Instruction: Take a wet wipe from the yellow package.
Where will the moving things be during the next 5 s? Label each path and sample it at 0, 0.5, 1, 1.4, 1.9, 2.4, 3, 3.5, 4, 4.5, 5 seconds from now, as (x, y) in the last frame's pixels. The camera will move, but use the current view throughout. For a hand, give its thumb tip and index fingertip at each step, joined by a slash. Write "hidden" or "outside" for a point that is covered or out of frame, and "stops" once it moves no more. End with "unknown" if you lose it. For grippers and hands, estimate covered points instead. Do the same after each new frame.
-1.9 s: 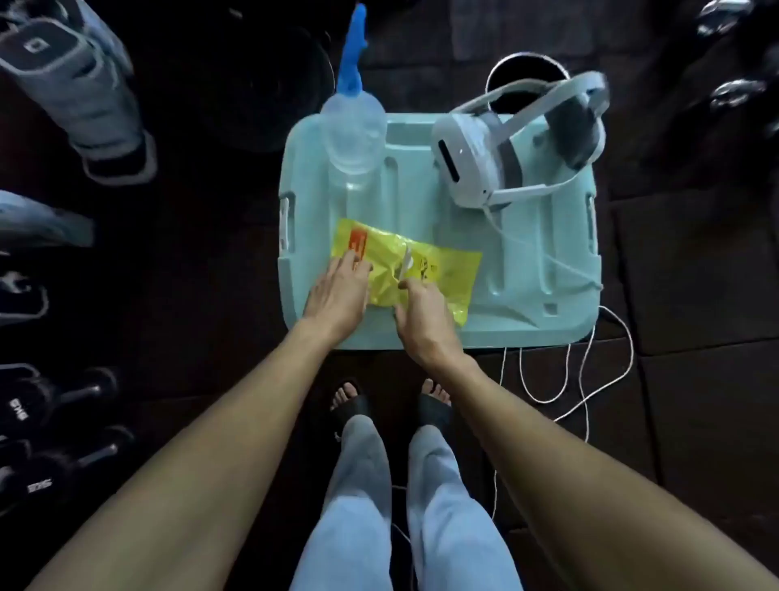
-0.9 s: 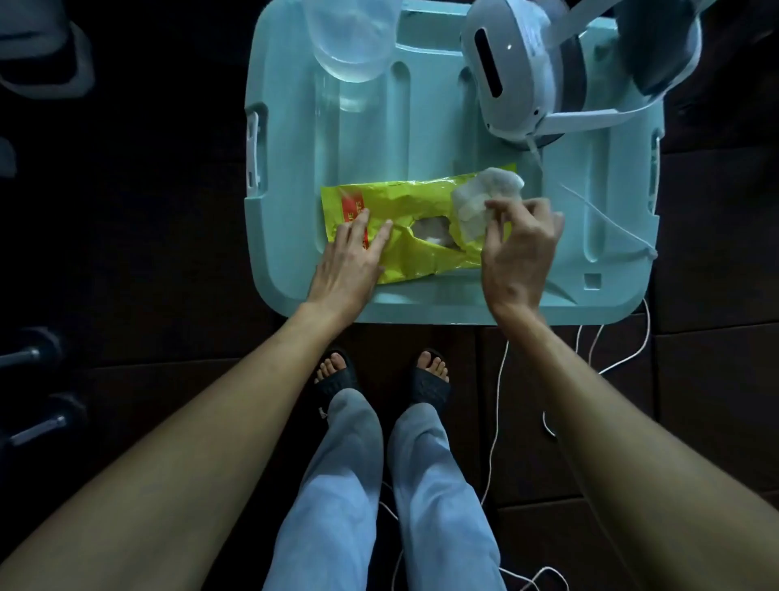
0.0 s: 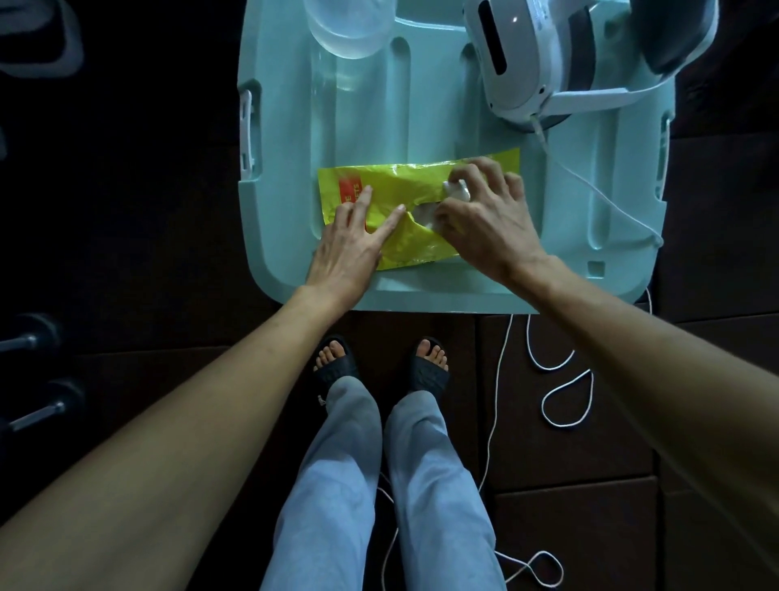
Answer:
white wet wipe: (425, 214) (427, 213) (423, 201) (373, 229) (364, 223) (349, 219) (348, 220) (349, 219) (365, 224) (352, 232) (138, 234)
left hand: (371, 246)/(396, 196) (365, 247)/(398, 197) (419, 222)/(417, 186) (344, 246)/(353, 213) (362, 253)/(349, 203) (373, 270)/(394, 206) (386, 266)/(397, 205) (383, 265)/(401, 206) (348, 237)/(359, 202) (335, 222)/(334, 215) (82, 248)/(11, 194)
right hand: (440, 222)/(452, 223) (444, 220)/(455, 218) (430, 200)/(441, 195) (447, 227)/(450, 179) (399, 254)/(406, 208) (409, 265)/(404, 202) (428, 259)/(447, 203) (431, 256)/(445, 203) (383, 237)/(386, 212) (363, 228)/(372, 222) (144, 212)/(120, 199)

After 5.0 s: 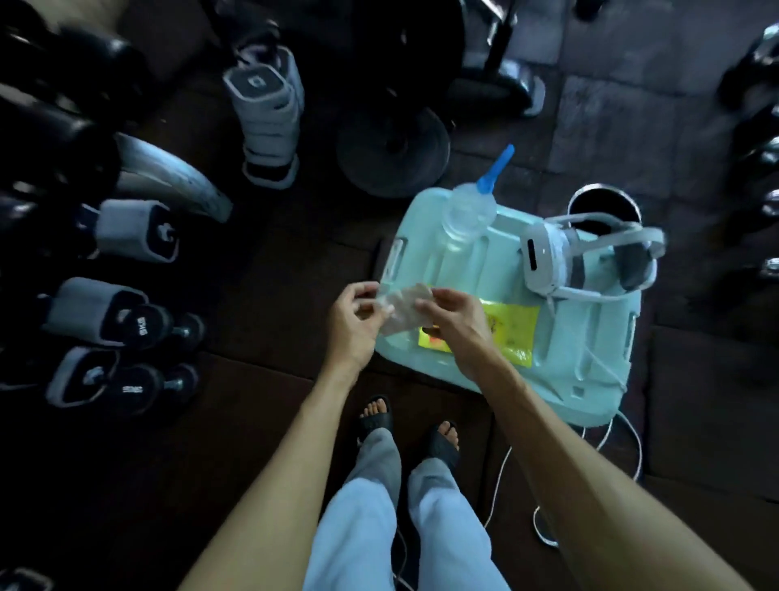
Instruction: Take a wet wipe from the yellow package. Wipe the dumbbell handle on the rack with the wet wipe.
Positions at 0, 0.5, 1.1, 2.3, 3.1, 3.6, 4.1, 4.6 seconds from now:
white wet wipe: (404, 308) (149, 265) outside outside outside outside outside outside
left hand: (392, 308)/(381, 290) (121, 276)/(110, 270) outside outside outside outside outside outside
right hand: (416, 305)/(412, 300) (157, 250)/(151, 240) outside outside outside outside outside outside

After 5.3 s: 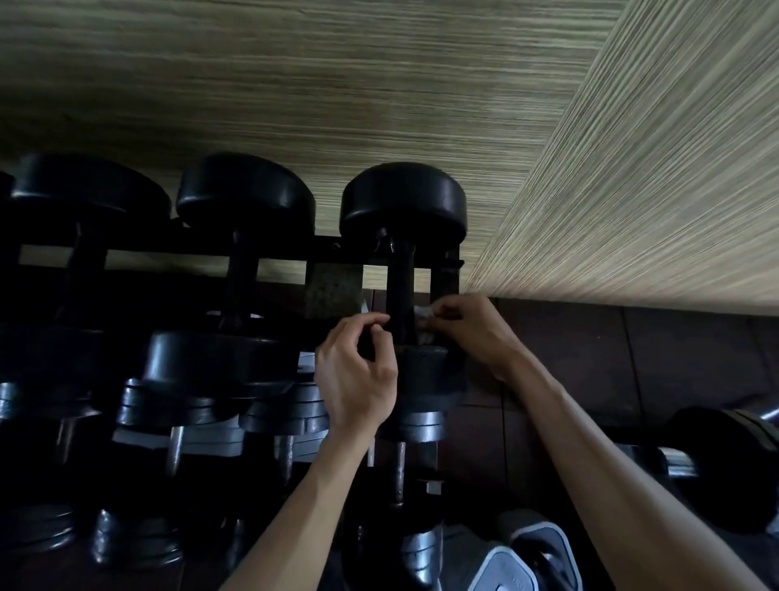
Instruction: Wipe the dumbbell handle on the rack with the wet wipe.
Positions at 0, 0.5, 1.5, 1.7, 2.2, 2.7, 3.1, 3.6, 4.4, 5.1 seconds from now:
white wet wipe: (424, 319) (423, 308) (421, 309) (425, 269) (412, 264) (409, 259) (406, 314) (403, 320) (409, 252) (401, 290)
left hand: (377, 326)/(390, 316) (376, 325)/(392, 324) (377, 326)/(393, 326) (376, 325)/(392, 325) (377, 325)/(392, 329) (376, 326)/(392, 328) (376, 326)/(391, 327) (376, 326)/(391, 327) (377, 326)/(392, 328) (398, 298)/(392, 291)
right hand: (419, 321)/(423, 331) (419, 311)/(416, 318) (421, 316)/(417, 318) (424, 261)/(421, 282) (411, 252)/(413, 273) (404, 251)/(408, 267) (403, 311)/(408, 319) (409, 327)/(408, 323) (404, 246)/(406, 250) (407, 282)/(408, 278)

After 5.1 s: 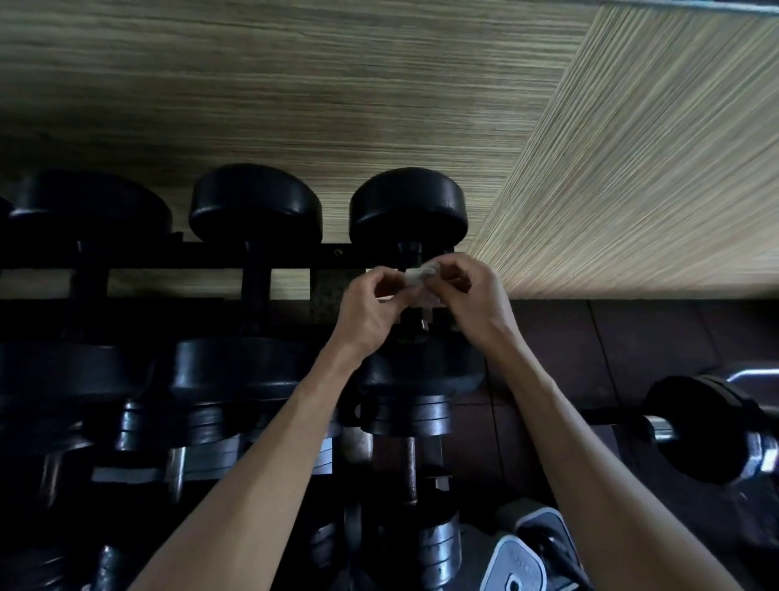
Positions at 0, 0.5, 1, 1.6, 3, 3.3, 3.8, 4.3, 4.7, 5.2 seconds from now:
white wet wipe: (419, 283) (390, 275) (393, 298) (391, 266) (404, 280) (407, 300) (404, 303) (393, 284) (419, 293) (438, 278)
left hand: (417, 290)/(409, 285) (395, 269)/(399, 276) (399, 292)/(407, 299) (396, 263)/(402, 273) (411, 283)/(410, 281) (410, 312)/(408, 308) (408, 310)/(406, 307) (396, 281)/(392, 279) (417, 301)/(416, 298) (412, 305)/(416, 304)
right hand: (426, 275)/(425, 271) (446, 287)/(433, 289) (445, 289)/(430, 295) (430, 290)/(422, 303) (447, 308)/(431, 318) (443, 307)/(428, 317) (446, 307)/(431, 318) (445, 309)/(430, 316) (432, 310)/(427, 280) (439, 269)/(457, 281)

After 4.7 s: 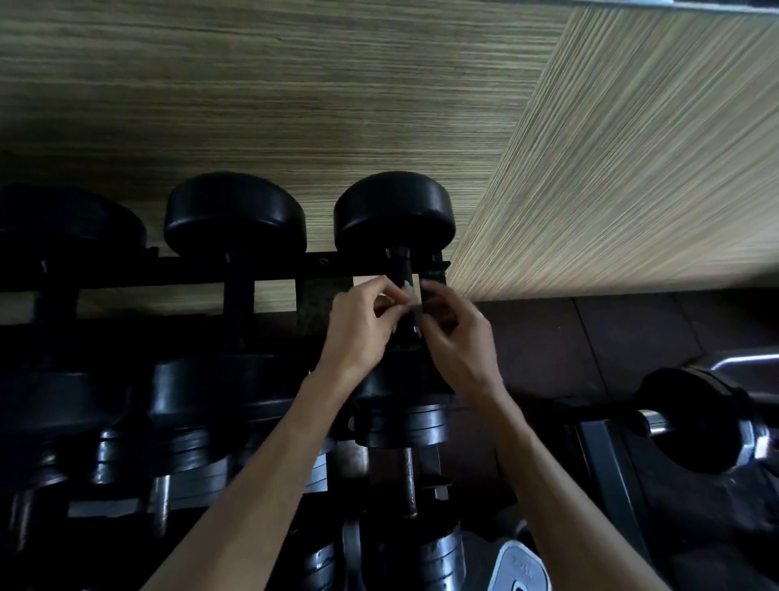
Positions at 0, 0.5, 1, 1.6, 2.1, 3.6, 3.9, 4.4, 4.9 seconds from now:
white wet wipe: (410, 299) (428, 283) (424, 301) (417, 265) (420, 300) (264, 317) (251, 284) (236, 291) (236, 293)
left hand: (408, 307)/(407, 304) (404, 312)/(407, 310) (386, 320)/(402, 323) (383, 321)/(399, 327) (372, 321)/(374, 321) (190, 323)/(211, 318) stops
right hand: (424, 316)/(418, 285) (429, 273)/(447, 285) (418, 298)/(413, 310) (414, 262)/(411, 263) (422, 287)/(418, 289) (270, 319)/(255, 323) (248, 268)/(239, 280) (232, 283)/(231, 290) (230, 285)/(234, 292)

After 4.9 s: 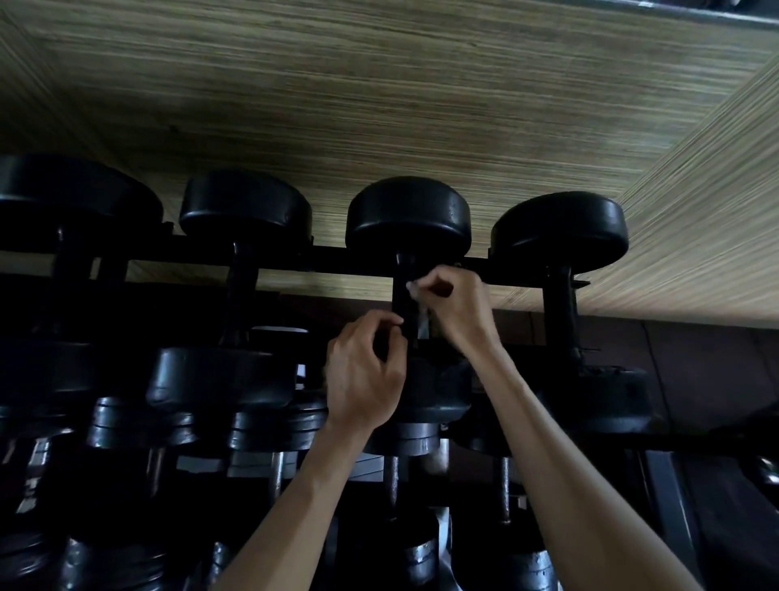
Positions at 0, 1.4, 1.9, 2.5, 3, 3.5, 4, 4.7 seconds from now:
white wet wipe: (416, 296) (373, 283) (385, 306) (388, 274) (398, 267) (404, 281) (403, 294) (411, 313)
left hand: (396, 328)/(404, 321) (373, 263)/(365, 268) (385, 298)/(394, 307) (390, 271)/(391, 269) (400, 271)/(405, 269) (398, 295)/(410, 299) (401, 311)/(415, 311) (409, 323)/(419, 320)
right hand: (410, 288)/(415, 295) (429, 312)/(417, 311) (436, 316)/(424, 321) (434, 318)/(423, 320) (441, 317)/(427, 328) (428, 326)/(423, 352) (440, 334)/(427, 350) (443, 335)/(430, 348)

